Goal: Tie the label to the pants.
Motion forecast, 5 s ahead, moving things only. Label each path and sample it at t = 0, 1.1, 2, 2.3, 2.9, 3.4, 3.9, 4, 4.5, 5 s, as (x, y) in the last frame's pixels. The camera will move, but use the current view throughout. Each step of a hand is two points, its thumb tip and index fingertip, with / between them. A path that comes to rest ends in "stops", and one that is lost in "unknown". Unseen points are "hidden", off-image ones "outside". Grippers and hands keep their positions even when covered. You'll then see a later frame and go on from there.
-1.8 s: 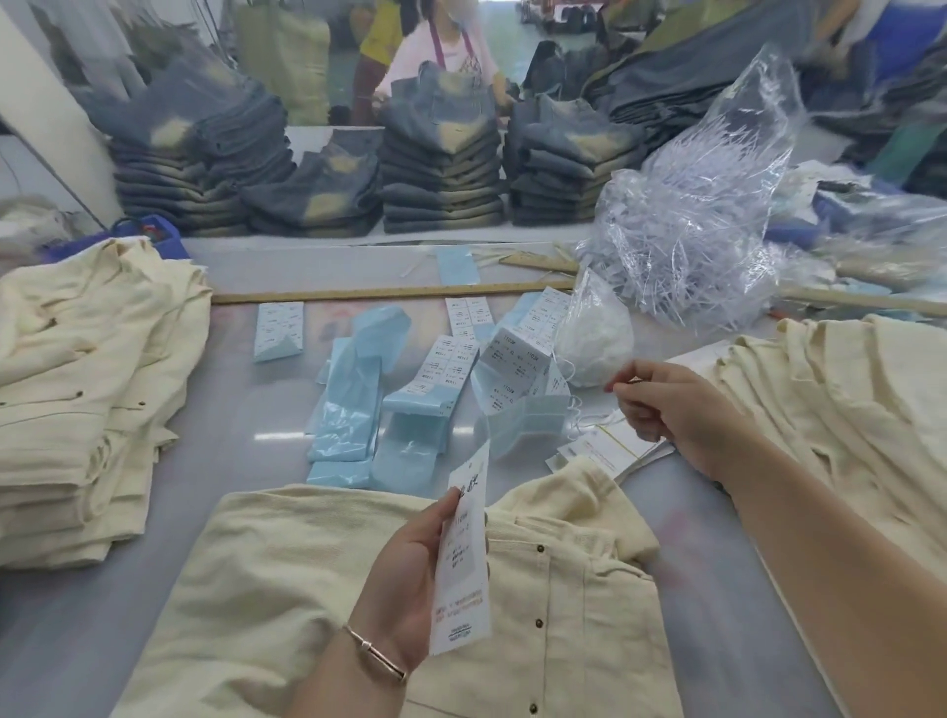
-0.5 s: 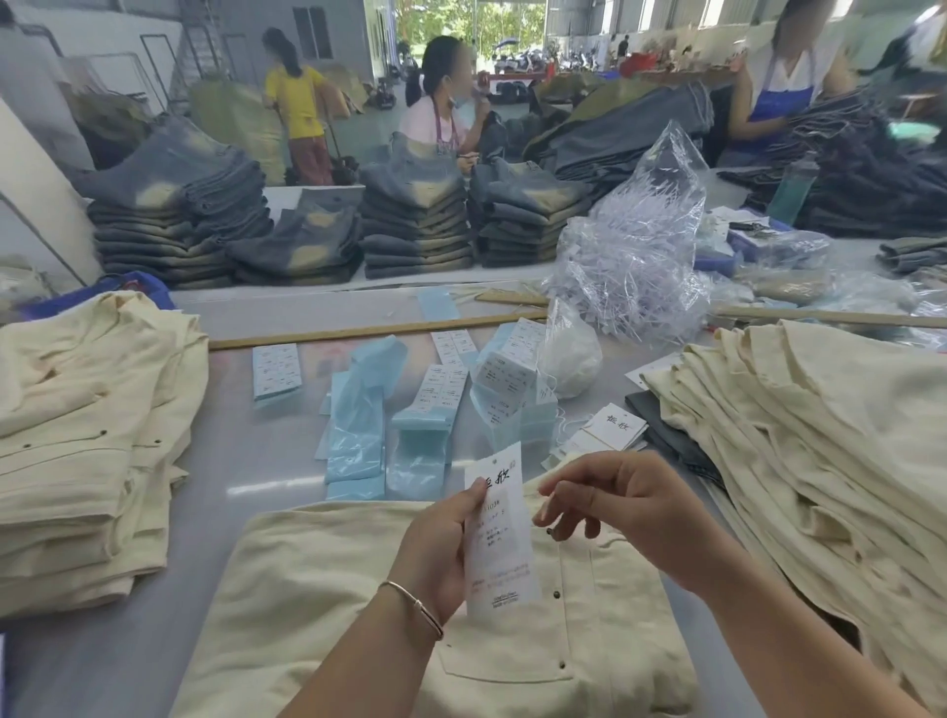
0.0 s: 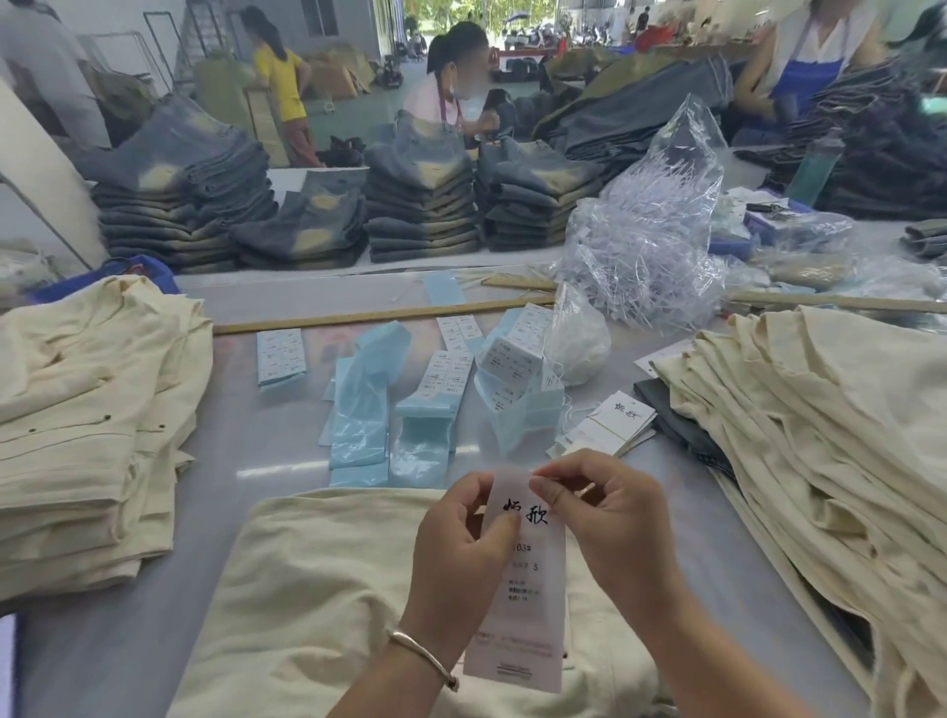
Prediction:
white paper hang tag: (521, 580) (574, 596) (576, 549) (670, 529) (744, 501) (813, 475) stops
cream pants: (392, 614) (392, 614) (392, 614) (392, 614) (392, 614) (449, 597) (449, 596) (452, 596) (460, 590) (469, 583)
thin white tag string: hidden (573, 476) (569, 534) (620, 533) (700, 531) (629, 531) (622, 521) stops
left hand: (518, 512)/(528, 492) (565, 507)/(583, 488) (553, 514)/(556, 524) (607, 525)/(612, 530) (628, 560)/(632, 560) (620, 522)/(619, 526) (613, 511)/(615, 529) (610, 512)/(611, 531) (609, 527)/(617, 513) (606, 521)/(611, 526)
right hand: (528, 485)/(535, 482) (560, 497)/(577, 506) (575, 537)/(584, 530) (648, 553)/(660, 508) (715, 536)/(714, 545) (638, 526)/(628, 530) (626, 522)/(623, 534) (626, 528)/(625, 543) (624, 538)/(618, 544) (633, 531)/(626, 521)

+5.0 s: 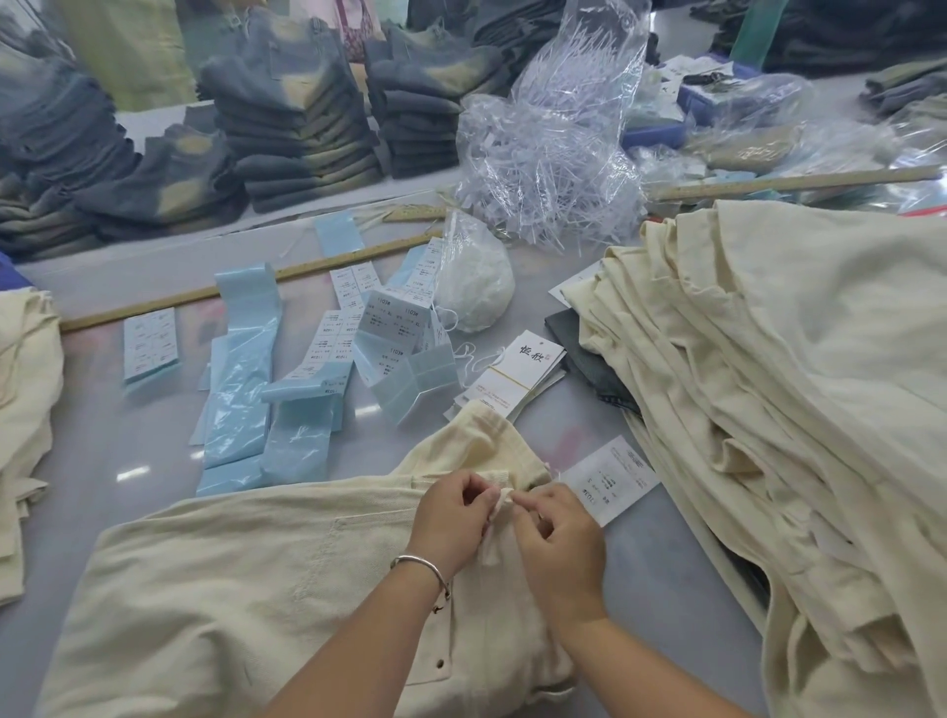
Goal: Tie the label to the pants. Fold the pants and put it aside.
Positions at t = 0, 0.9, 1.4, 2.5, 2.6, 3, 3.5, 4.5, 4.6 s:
white paper hang tag: (605, 481) (605, 481) (605, 481) (605, 481) (605, 481) (605, 481) (605, 481) (536, 533) (519, 542)
thin white tag string: (506, 496) (529, 499) (536, 507) (525, 495) (529, 492) (531, 482) (527, 480) hidden hidden
left hand: (493, 491)/(495, 499) (510, 490)/(511, 494) (522, 506)/(524, 494) (521, 496)/(523, 497) (523, 494)/(523, 494) (526, 490)/(530, 491) (524, 482)/(527, 487) (418, 544)/(412, 556) (349, 584)/(347, 594)
right hand: (516, 502)/(508, 492) (550, 488)/(557, 499) (546, 498)/(553, 503) (528, 494)/(528, 494) (528, 490)/(532, 488) (526, 481)/(533, 485) (525, 477)/(525, 476) (535, 511)/(588, 462) (510, 526)/(560, 484)

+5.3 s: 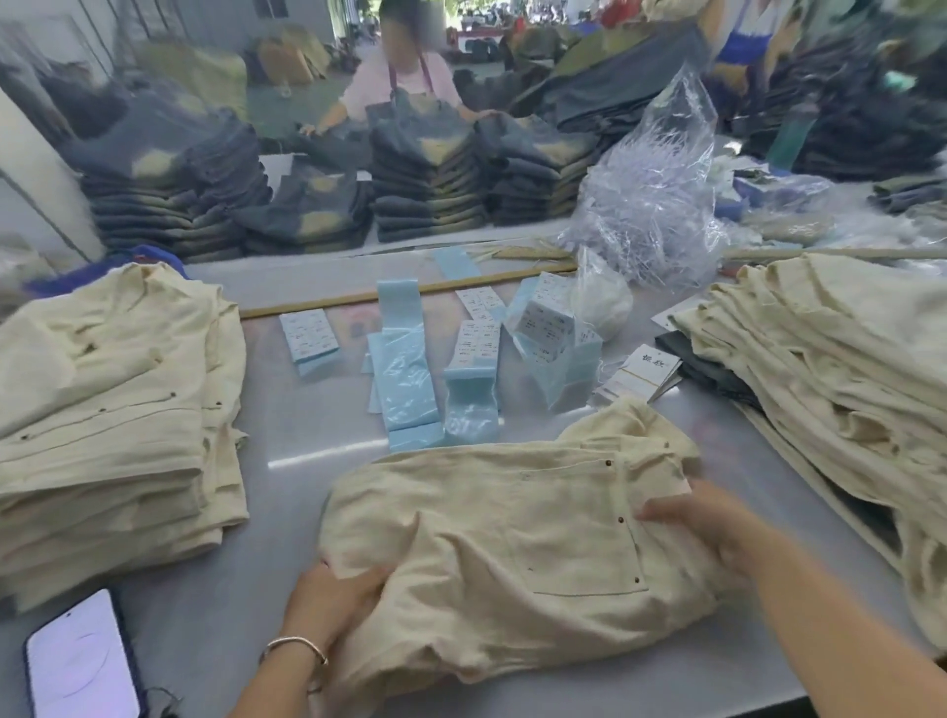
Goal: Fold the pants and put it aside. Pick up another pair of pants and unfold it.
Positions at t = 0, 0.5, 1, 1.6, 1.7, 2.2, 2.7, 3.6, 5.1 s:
cream pants: (518, 540) (735, 445) outside outside outside outside outside stops
cream pants: (111, 378) (111, 378) hidden hidden hidden hidden hidden (134, 405) (294, 440)
left hand: (403, 569)/(361, 565) (629, 479)/(618, 434) outside outside/(898, 302) outside/(918, 308) outside/(874, 309) (763, 384)/(752, 386) (193, 391)/(105, 359) (140, 411)/(142, 440)
right hand: (636, 518)/(645, 500) (873, 473)/(856, 425) outside outside outside outside (825, 368)/(813, 369) (299, 443)/(305, 435) (300, 360)/(272, 337)

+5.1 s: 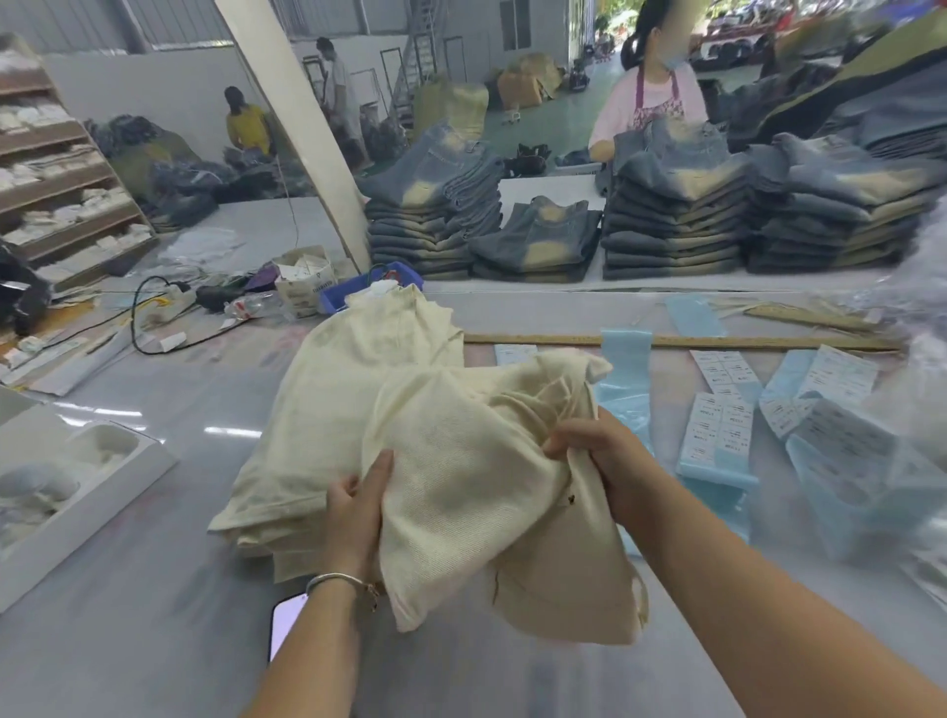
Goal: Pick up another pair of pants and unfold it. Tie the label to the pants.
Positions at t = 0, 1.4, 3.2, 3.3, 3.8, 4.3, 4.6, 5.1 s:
cream pants: (481, 466) outside (778, 682) (777, 679) (788, 696) (823, 710) outside outside
left hand: (392, 452)/(385, 475) outside outside/(651, 700) outside outside outside outside (883, 652)/(847, 644)
right hand: (554, 452)/(529, 420) outside outside outside outside outside outside outside

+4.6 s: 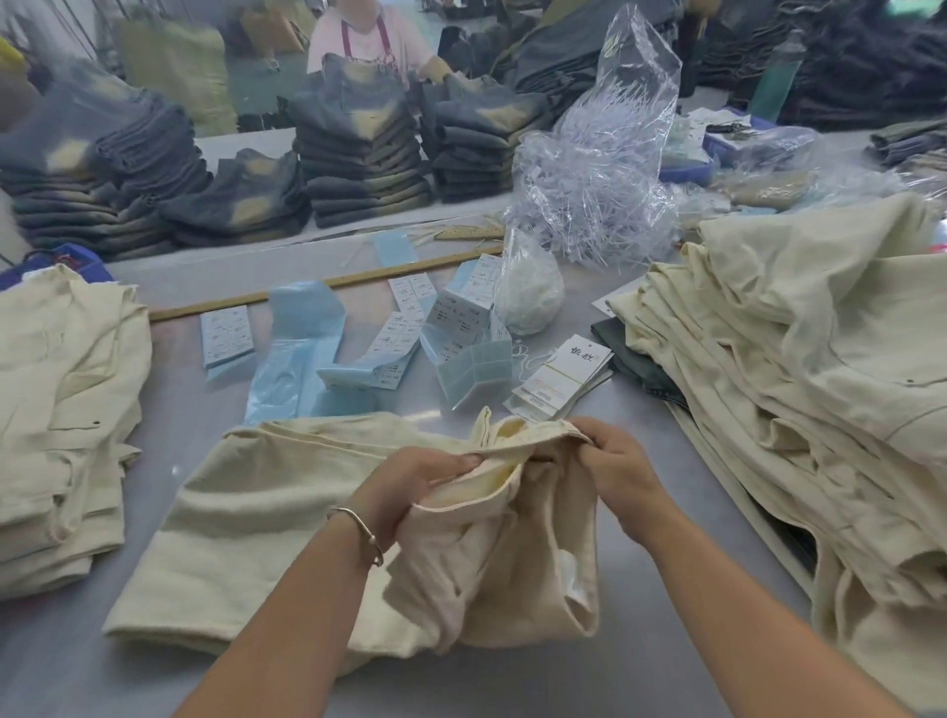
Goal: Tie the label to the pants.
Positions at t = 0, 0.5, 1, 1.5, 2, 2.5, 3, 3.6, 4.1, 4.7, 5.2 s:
cream pants: (370, 526) (363, 538) (365, 539) (380, 549) (394, 549) (398, 536) (309, 486) (238, 418) stops
blue-backed sticker label strip: (296, 352) (296, 352) (296, 352) (296, 352) (296, 352) (296, 352) (296, 352) (299, 342) (281, 344) (239, 305) (255, 328)
left hand: (479, 464)/(479, 476) (431, 462)/(407, 466) (578, 599)/(565, 548) (544, 564)/(563, 558) (550, 567)/(544, 586) (407, 499)/(395, 485) (262, 400)/(236, 454) (315, 388)/(286, 379) (286, 389)/(234, 379) (224, 291)/(222, 283) (246, 363)/(237, 335)
right hand: (574, 453)/(543, 441) (524, 488)/(553, 493) (551, 541)/(535, 534) (571, 510)/(590, 562) (574, 572)/(593, 576) (542, 448)/(532, 453) (355, 420)/(340, 423) (313, 386)/(309, 360) (292, 368)/(312, 366) (241, 322)/(250, 319) (319, 324)/(322, 332)

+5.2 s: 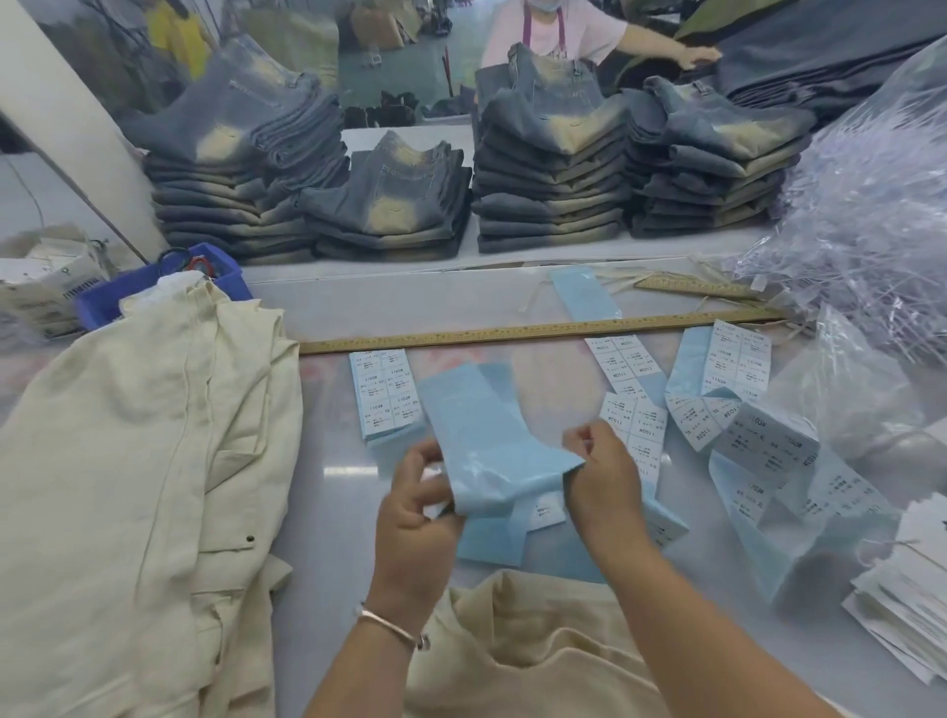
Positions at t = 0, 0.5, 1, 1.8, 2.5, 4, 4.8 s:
blue-backed sticker label strip: (491, 441) (499, 493) (503, 451) (474, 419) (474, 465) (434, 483) (451, 508)
left hand: (474, 495)/(492, 471) (427, 582)/(461, 604) (577, 543)/(487, 431) (374, 418)/(393, 447) (439, 496)/(454, 502) (463, 521)/(471, 503) (448, 508)/(445, 508)
right hand: (564, 432)/(564, 442) (520, 470)/(513, 458) (519, 464)/(517, 445) (557, 409)/(526, 397) (503, 591)/(471, 549) (489, 518)/(479, 466) (513, 470)/(509, 454)

